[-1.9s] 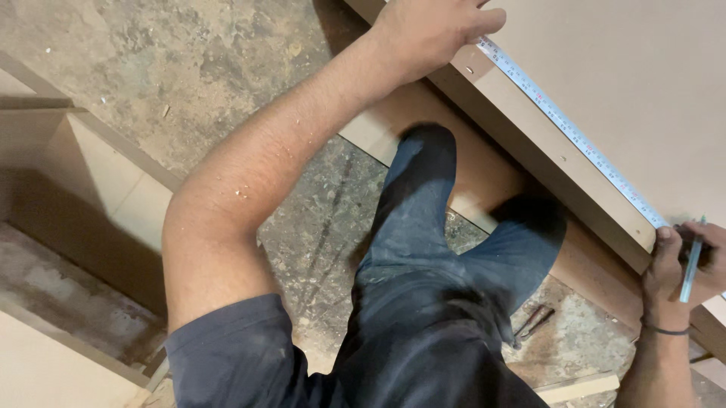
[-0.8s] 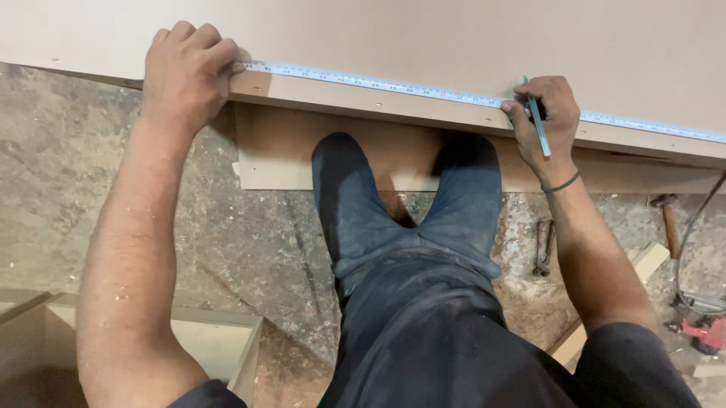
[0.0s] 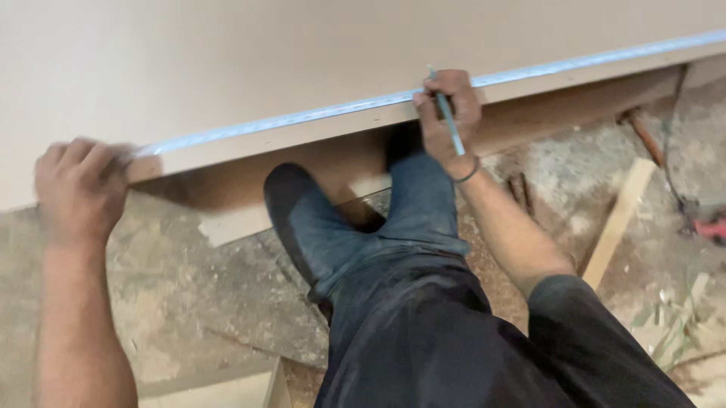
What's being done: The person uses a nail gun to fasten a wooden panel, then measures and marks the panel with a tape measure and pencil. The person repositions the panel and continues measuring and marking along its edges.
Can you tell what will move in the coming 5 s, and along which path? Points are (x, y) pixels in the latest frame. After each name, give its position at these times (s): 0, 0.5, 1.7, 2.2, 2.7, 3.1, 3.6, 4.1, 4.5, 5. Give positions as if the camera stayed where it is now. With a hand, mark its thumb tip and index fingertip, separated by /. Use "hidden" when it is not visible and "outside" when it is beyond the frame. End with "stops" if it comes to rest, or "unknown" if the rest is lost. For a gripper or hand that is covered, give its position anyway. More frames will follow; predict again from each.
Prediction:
blue tape measure: (138, 152) (158, 154) (136, 149) (148, 142) (158, 138) (159, 137) (155, 139) (147, 139) (139, 135) (118, 141)
green pencil: (447, 113) (618, 86) hidden (201, 133) (206, 127) (206, 125) (201, 129) (211, 139) (385, 180) (420, 165)
left hand: (109, 169)/(120, 164) (102, 170)/(112, 167) (118, 160)/(114, 158) (133, 149)/(127, 146) (147, 139)/(138, 136) (149, 137)/(139, 135) (144, 137)/(134, 139) (134, 140)/(128, 140) (128, 134)/(117, 135) (111, 132)/(95, 137)
right hand: (420, 95)/(431, 88) (590, 67)/(602, 56) (443, 87)/(448, 70) (172, 141)/(170, 137) (180, 133)/(180, 134) (182, 133)/(183, 133) (174, 137)/(176, 136) (177, 140)/(179, 136) (359, 169)/(357, 162) (391, 153)/(386, 146)

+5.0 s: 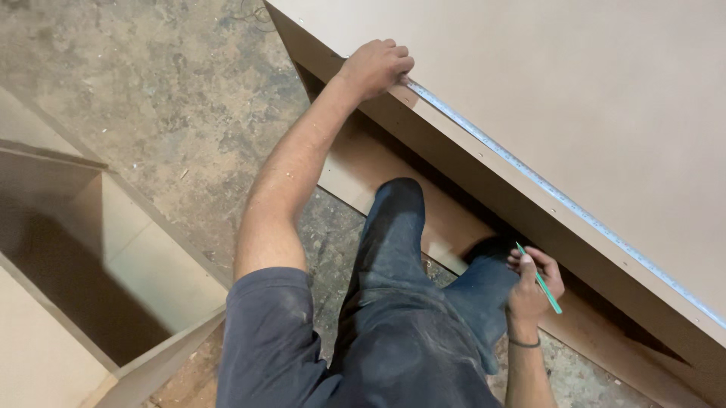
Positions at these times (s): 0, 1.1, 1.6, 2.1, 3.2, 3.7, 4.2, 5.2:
blue tape measure: (411, 84) (411, 268) (412, 265) (437, 269) (554, 172) (514, 182) (537, 197) outside
green pencil: (540, 279) (451, 115) (449, 113) (502, 208) (666, 284) (613, 292) (615, 306) hidden
left hand: (414, 77)/(407, 71) (413, 272)/(407, 266) (414, 267)/(408, 263) (434, 272)/(427, 266) (570, 184)/(569, 170) (526, 187)/(528, 178) (556, 209)/(539, 202) outside
right hand: (529, 252)/(528, 245) (429, 106)/(427, 105) (429, 105)/(425, 105) (490, 186)/(491, 180) (659, 271)/(682, 270) (610, 279)/(630, 274) (616, 300)/(628, 285) unknown

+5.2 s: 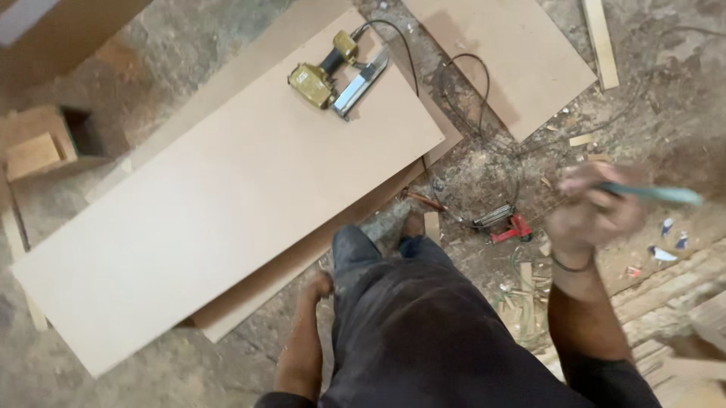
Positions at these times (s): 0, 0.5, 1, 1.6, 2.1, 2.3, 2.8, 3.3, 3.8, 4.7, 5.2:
blue tape measure: (322, 283) (346, 202) (360, 194) (345, 123) (344, 127) (354, 142) (352, 127) (350, 50) (325, 73) stops
yellow pneumatic nail gun with hose: (336, 77) (336, 77) (336, 77) (330, 83) (343, 93) (353, 109) (367, 138) stops
left hand: (337, 265)/(332, 273) (359, 194)/(356, 200) (371, 171)/(369, 186) (339, 113)/(331, 124) (338, 119)/(329, 129) (348, 133)/(346, 135) (350, 119)/(350, 116) (355, 49)/(348, 45) (330, 79)/(323, 74) (337, 70)/(325, 70) (334, 62)/(321, 63)

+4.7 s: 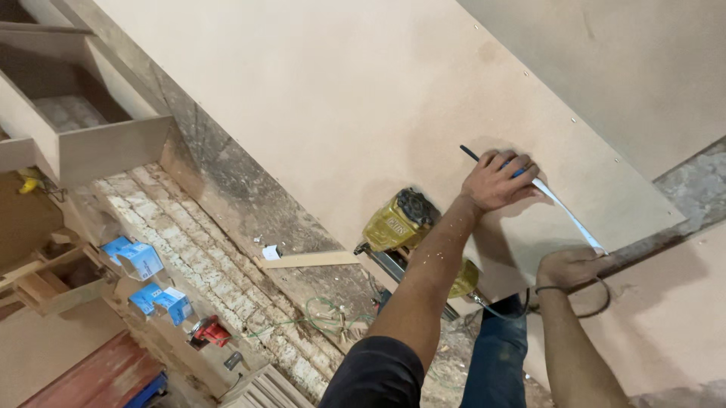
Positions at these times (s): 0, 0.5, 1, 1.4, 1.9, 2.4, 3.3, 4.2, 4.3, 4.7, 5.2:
blue tape measure: (522, 173) (516, 182) (515, 184) (514, 185) (513, 184) (520, 193) (519, 191) (513, 188) stops
left hand: (540, 190)/(539, 168) (546, 196)/(544, 171) (541, 193)/(544, 179) (547, 195)/(548, 183) (558, 201)/(559, 189) (543, 200)/(549, 190) (534, 194)/(543, 186) (521, 190)/(525, 182) stops
right hand: (625, 235)/(651, 237) (614, 248)/(624, 242) (609, 256)/(631, 254) (605, 256)/(613, 253) (592, 257)/(599, 249) (617, 266)/(621, 258) (619, 263)/(615, 256) (611, 263)/(596, 254) (605, 262)/(591, 255) (603, 270)/(583, 257) (602, 263)/(601, 252)

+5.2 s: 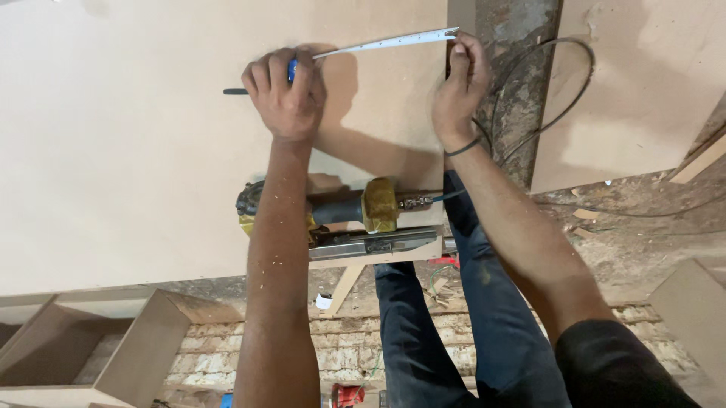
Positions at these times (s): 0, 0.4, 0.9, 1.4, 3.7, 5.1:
blue tape measure: (294, 69) (296, 66) (296, 63) (293, 64) (371, 252) (394, 256)
left hand: (311, 58)/(305, 46) (312, 60)/(307, 45) (311, 58)/(307, 45) (316, 60)/(304, 47) (383, 240)/(374, 235) (399, 259)/(398, 256)
right hand: (461, 26)/(448, 17) (460, 10)/(455, 3) (460, 13)/outside (460, 4)/outside (487, 205)/(479, 200) (444, 247)/(447, 244)

